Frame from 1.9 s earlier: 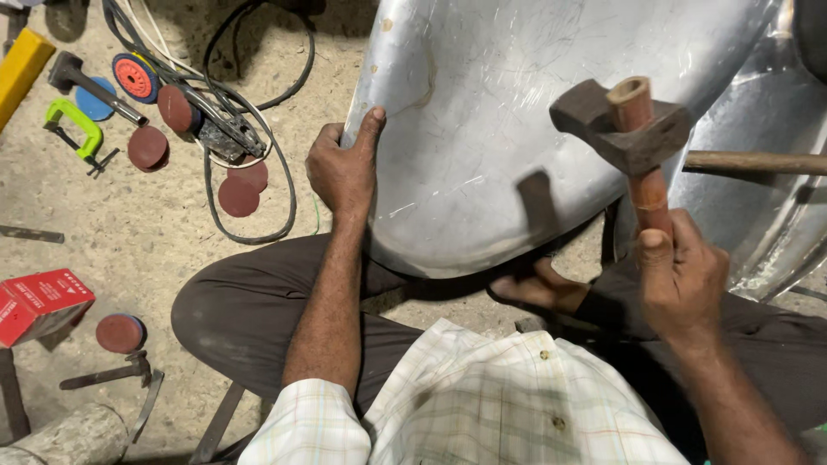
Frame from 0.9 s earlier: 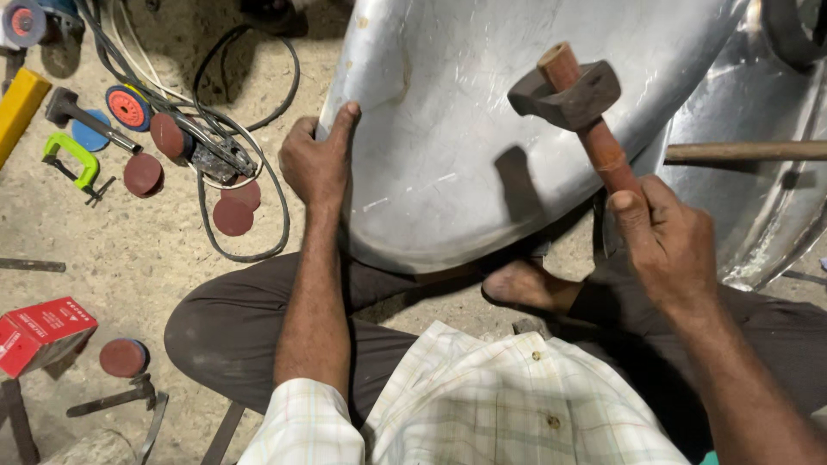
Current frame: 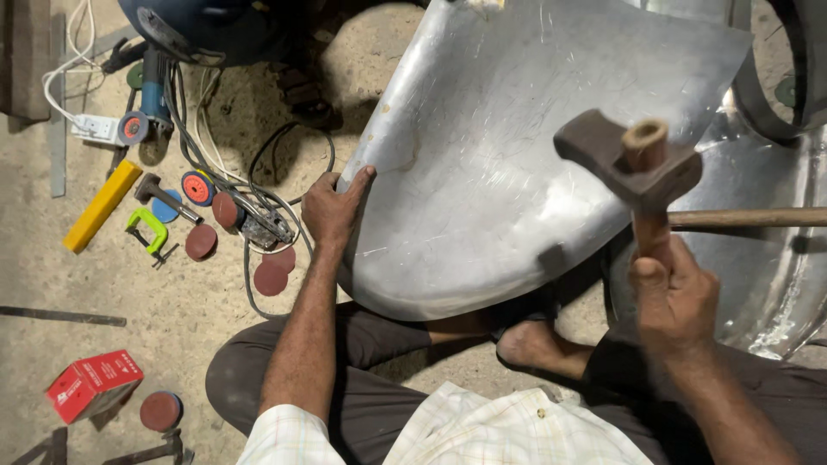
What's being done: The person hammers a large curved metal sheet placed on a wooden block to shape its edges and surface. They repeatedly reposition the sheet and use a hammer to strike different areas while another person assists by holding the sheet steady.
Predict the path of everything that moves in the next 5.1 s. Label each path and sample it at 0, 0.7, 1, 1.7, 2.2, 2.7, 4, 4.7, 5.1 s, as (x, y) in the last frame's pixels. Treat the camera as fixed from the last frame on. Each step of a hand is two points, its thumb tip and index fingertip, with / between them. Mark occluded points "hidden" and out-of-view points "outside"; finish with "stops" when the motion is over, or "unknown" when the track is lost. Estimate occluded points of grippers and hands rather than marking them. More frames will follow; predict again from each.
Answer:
curved metal sheet: (523, 142) (533, 154) (524, 147) (528, 150) (521, 148) (531, 148) (540, 152) (541, 151) (529, 165)
hammer with reddish wooden handle: (649, 207) (589, 207) (588, 200) (589, 231) (578, 208) (595, 221) (610, 288) (626, 296) (628, 268)
left hand: (371, 171)/(347, 186) (371, 180)/(346, 194) (375, 177)/(350, 192) (362, 181)/(338, 200) (367, 182)/(342, 196) (374, 173)/(353, 190) (342, 274)/(359, 256) (331, 212)/(345, 239) (343, 223)/(352, 260)
right hand: (638, 244)/(634, 249) (613, 258)/(631, 269) (616, 247)/(629, 264) (598, 256)/(618, 269) (601, 252)/(623, 267) (617, 274)/(631, 297) (614, 332)/(628, 335) (629, 338)/(642, 350) (651, 324)/(643, 342)

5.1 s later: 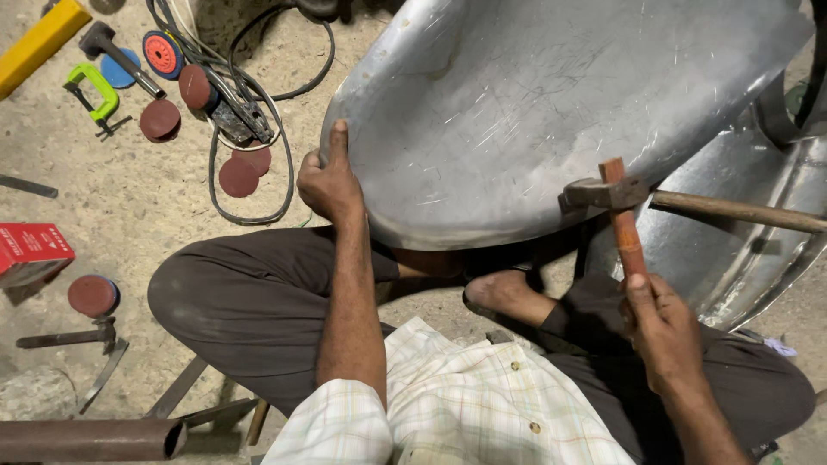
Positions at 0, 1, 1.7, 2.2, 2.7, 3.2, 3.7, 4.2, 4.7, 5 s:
curved metal sheet: (556, 103) (545, 109) (539, 117) (536, 121) (535, 116) (536, 122) (526, 127) (525, 125) (544, 118) (543, 128)
hammer with reddish wooden handle: (625, 230) (623, 200) (665, 242) (613, 217) (645, 176) (688, 177) (754, 170) (681, 191) (601, 198) (681, 224)
left hand: (341, 123)/(342, 168) (324, 119)/(332, 161) (316, 120)/(331, 167) (306, 122)/(322, 169) (308, 122)/(323, 172) (298, 123)/(317, 169) (300, 127)/(317, 175) (309, 124)/(327, 169) (321, 117)/(336, 168) (324, 118)/(343, 164)
right hand: (633, 285)/(617, 302) (628, 256)/(627, 275) (662, 277)/(648, 272) (625, 259)/(641, 275) (654, 236)/(656, 258) (684, 231)/(673, 252) (717, 222)/(693, 245) (671, 217)/(677, 249) (620, 238)/(638, 261) (669, 252)/(655, 260)

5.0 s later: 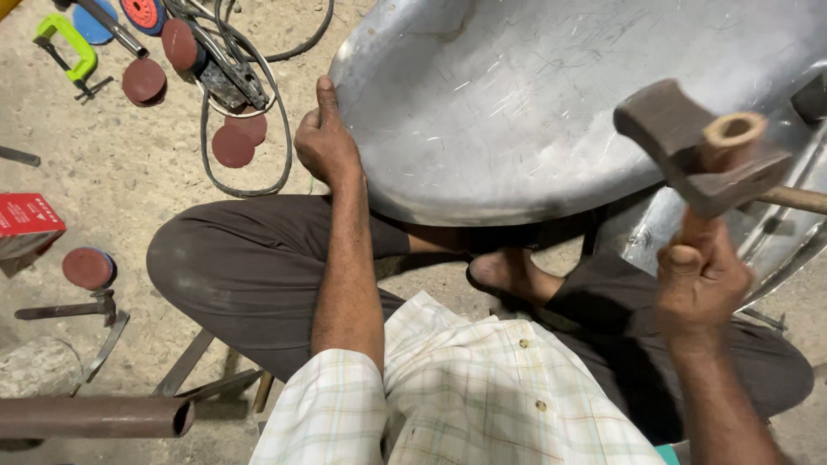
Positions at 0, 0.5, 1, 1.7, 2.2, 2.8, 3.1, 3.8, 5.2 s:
curved metal sheet: (562, 93) (575, 83) (575, 81) (567, 91) (567, 88) (576, 80) (585, 77) (568, 86) (556, 75)
hammer with reddish wooden handle: (708, 200) (613, 201) (584, 198) (631, 205) (591, 180) (659, 130) (612, 158) (735, 145) (638, 207)
left hand: (325, 79)/(345, 130) (332, 72)/(350, 123) (337, 75)/(360, 114) (340, 83)/(356, 129) (341, 82)/(360, 125) (351, 94)/(365, 135) (350, 90)/(366, 126) (324, 72)/(336, 124) (308, 70)/(340, 117)
right hand: (695, 231)/(675, 237) (618, 248)/(632, 253) (592, 261)/(599, 275) (611, 236)/(618, 251) (597, 223)/(618, 241) (646, 199)/(641, 226) (619, 207)/(634, 221) (709, 203)/(679, 204) (636, 234)/(639, 242)

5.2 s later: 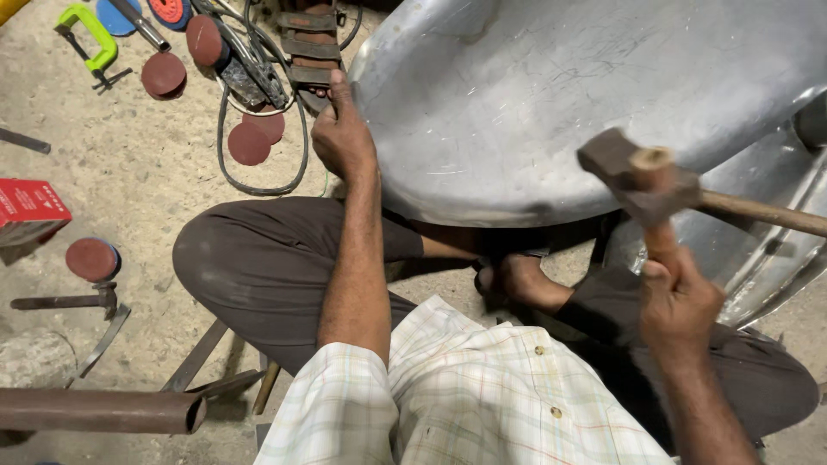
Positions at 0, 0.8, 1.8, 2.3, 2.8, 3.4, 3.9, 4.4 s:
curved metal sheet: (575, 93) (576, 86) (580, 65) (573, 78) (590, 77) (607, 85) (588, 93) (512, 106)
hammer with reddish wooden handle: (656, 222) (691, 225) (637, 176) (708, 249) (727, 277) (755, 318) (773, 295) (796, 266)
left hand: (337, 74)/(363, 122) (329, 53)/(348, 109) (310, 48)/(332, 105) (316, 67)/(336, 111) (361, 170)/(374, 171) (435, 33)/(395, 7) (448, 63)/(431, 91) (405, 75)/(381, 119)
right hand: (655, 248)/(654, 257) (662, 255)/(667, 279) (636, 233)/(639, 254) (715, 286)/(734, 283) unknown

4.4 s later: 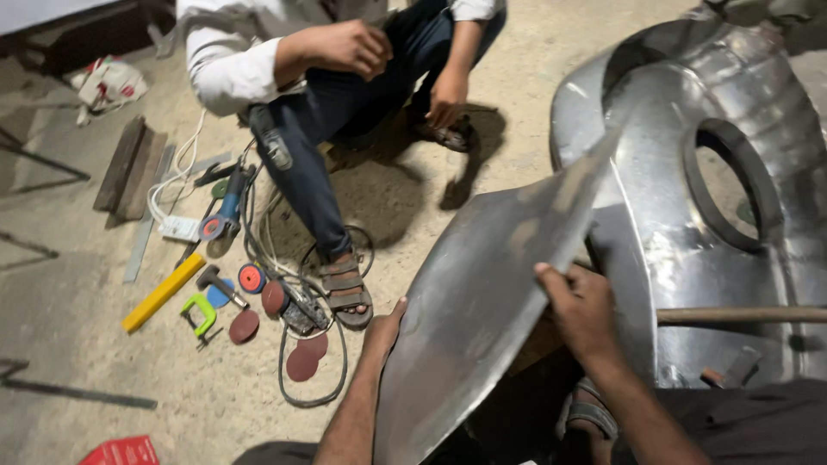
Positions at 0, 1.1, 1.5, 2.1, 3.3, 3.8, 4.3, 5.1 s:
curved metal sheet: (485, 297) (387, 256) (376, 236) (354, 256) (386, 251) (404, 224) (417, 217) (417, 219)
dome-headed metal stake: hidden (453, 228) (461, 237) (491, 232) (483, 246) (474, 233) (490, 248) (484, 248)
wooden block: hidden (538, 305) (548, 317) (549, 320) (482, 283) (493, 280) stops
left hand: (407, 294)/(399, 326) (359, 313)/(348, 299) (342, 310)/(332, 297) (325, 297)/(320, 284) (357, 285)/(349, 266) (385, 290)/(372, 271) (396, 296)/(383, 275) (393, 298)/(381, 277)
right hand: (544, 266)/(545, 295) (434, 230)/(439, 231) (454, 214)/(464, 231) (485, 213)/(503, 215) (488, 255)/(510, 224) (495, 209)/(479, 213) (509, 222)/(504, 211) (507, 220)/(497, 213)

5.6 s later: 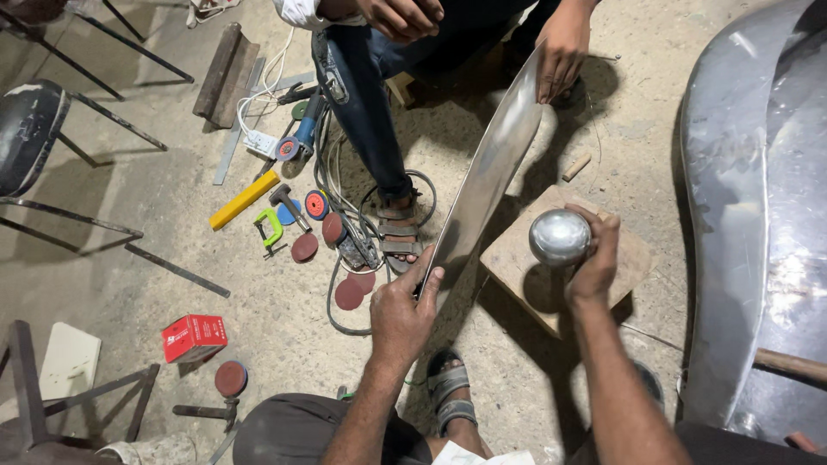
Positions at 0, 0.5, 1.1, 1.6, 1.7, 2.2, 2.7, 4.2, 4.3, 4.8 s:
curved metal sheet: (486, 181) (493, 191) (507, 239) (514, 261) (517, 246) (530, 281) (515, 261) (437, 248) (441, 240) (479, 253)
dome-headed metal stake: (560, 239) (557, 237) (623, 228) stops
wooden block: (558, 267) (565, 273) (594, 282) (636, 294) stops
left hand: (441, 272)/(434, 246) (450, 277)/(441, 248) (521, 280)/(494, 252) (564, 327)/(521, 284) (549, 306)/(513, 280) (492, 317)/(506, 336) (405, 273)/(406, 288) (329, 265)/(316, 272) (340, 264)/(335, 268) (382, 275)/(383, 291)
right hand: (601, 210)/(569, 202) (569, 202)/(542, 200) (618, 187)/(584, 192) (571, 309)/(562, 284) (563, 295)/(565, 270) (555, 351)/(568, 317) (597, 344)/(594, 318) (548, 326)/(562, 295) (552, 319)/(559, 286) (609, 288)/(625, 254)

